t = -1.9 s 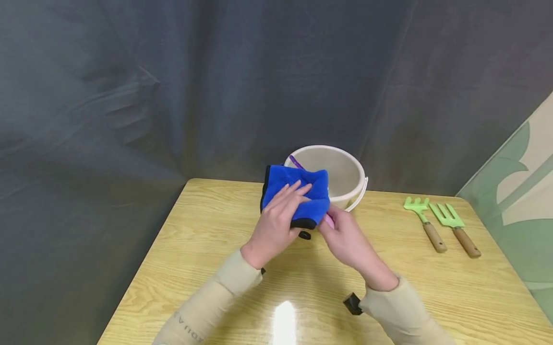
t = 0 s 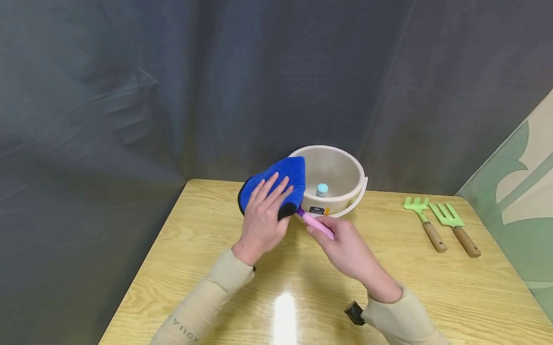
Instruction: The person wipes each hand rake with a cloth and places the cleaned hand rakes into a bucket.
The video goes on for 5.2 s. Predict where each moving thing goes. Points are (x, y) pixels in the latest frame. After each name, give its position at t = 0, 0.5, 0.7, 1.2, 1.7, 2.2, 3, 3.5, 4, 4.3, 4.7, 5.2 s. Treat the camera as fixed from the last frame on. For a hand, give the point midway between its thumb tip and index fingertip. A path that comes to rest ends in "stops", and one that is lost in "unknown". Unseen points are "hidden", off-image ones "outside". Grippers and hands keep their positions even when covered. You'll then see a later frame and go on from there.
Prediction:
blue cloth with black trim: (276, 185) (279, 189) (277, 187) (271, 182) (286, 193) (275, 186) (288, 193) (284, 188) (276, 181) (282, 187) (290, 193) (284, 185)
purple hand rake with pink handle: (302, 214) (311, 216) (308, 215) (298, 213) (316, 217) (301, 210) (320, 218) (309, 212) (302, 208) (310, 211) (320, 217) (308, 210)
left hand: (295, 198) (301, 205) (298, 205) (284, 196) (305, 210) (291, 200) (309, 212) (301, 202) (291, 193) (299, 205) (303, 214) (300, 199)

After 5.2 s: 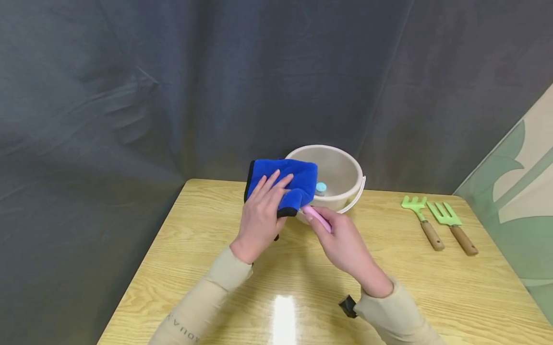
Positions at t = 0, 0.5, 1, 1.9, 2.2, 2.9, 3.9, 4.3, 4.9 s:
blue cloth with black trim: (283, 184) (277, 181) (229, 163) (258, 186) (265, 188) (284, 199) (263, 183) (274, 190) (280, 197)
purple hand rake with pink handle: (306, 209) (300, 209) (302, 212) (292, 216) (294, 214) (295, 205) (295, 218) (292, 211) (295, 207)
left hand: (298, 198) (272, 183) (215, 163) (255, 178) (260, 187) (278, 196) (259, 178) (266, 183) (278, 194)
right hand: (312, 214) (310, 220) (314, 224) (303, 228) (304, 230) (304, 224) (305, 236) (301, 230) (304, 227)

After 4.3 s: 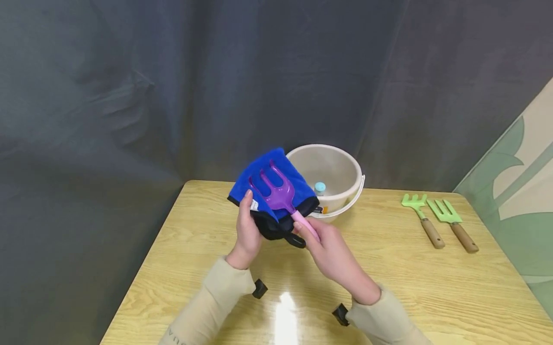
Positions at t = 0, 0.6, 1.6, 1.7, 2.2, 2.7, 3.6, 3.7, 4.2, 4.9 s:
blue cloth with black trim: (273, 191) (280, 197) (260, 185) (261, 186) (286, 202) (272, 190) (279, 191) (282, 193) (276, 194) (254, 181)
left hand: (265, 183) (277, 195) (256, 180) (257, 181) (284, 202) (270, 188) (272, 188) (277, 192) (272, 190) (250, 177)
right hand: (301, 230) (304, 227) (302, 239) (301, 239) (305, 228) (304, 231) (304, 230) (305, 227) (305, 229) (304, 241)

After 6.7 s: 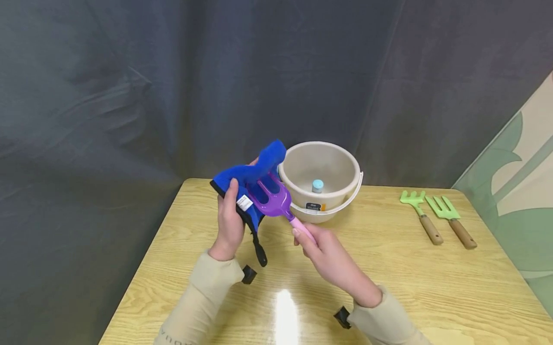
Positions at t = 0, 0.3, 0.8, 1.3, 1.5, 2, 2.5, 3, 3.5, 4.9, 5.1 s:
blue cloth with black trim: (251, 180) (259, 182) (279, 195) (270, 191) (261, 187) (251, 180) (259, 182) (272, 191) (276, 197) (262, 185) (269, 190)
purple hand rake with pink handle: (290, 218) (288, 216) (291, 202) (292, 207) (291, 209) (289, 217) (289, 216) (288, 207) (291, 205) (287, 214) (288, 211)
left hand: (249, 173) (249, 175) (275, 195) (262, 184) (252, 177) (248, 173) (251, 176) (263, 185) (269, 192) (264, 191) (269, 197)
right hand: (300, 238) (297, 237) (298, 226) (300, 229) (300, 232) (299, 239) (298, 237) (296, 230) (299, 227) (295, 236) (296, 232)

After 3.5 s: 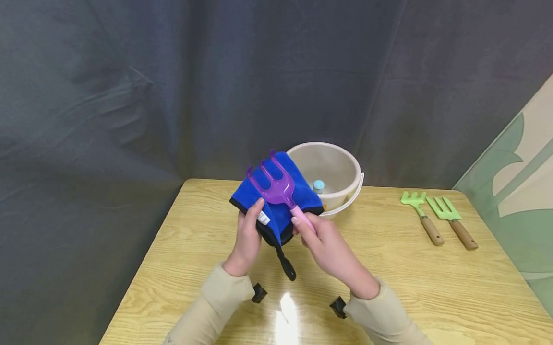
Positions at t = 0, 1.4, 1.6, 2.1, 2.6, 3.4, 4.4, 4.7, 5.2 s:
blue cloth with black trim: (276, 197) (263, 185) (270, 190) (281, 198) (272, 193) (254, 182) (287, 204) (278, 199) (250, 186)
purple hand rake with pink handle: (292, 205) (288, 214) (289, 211) (292, 204) (292, 208) (289, 219) (294, 203) (296, 206) (292, 215)
left hand: (270, 192) (265, 192) (269, 198) (283, 207) (273, 197) (256, 177) (290, 211) (277, 200) (254, 186)
right hand: (299, 228) (296, 236) (296, 233) (301, 227) (300, 230) (299, 240) (305, 225) (305, 228) (304, 237)

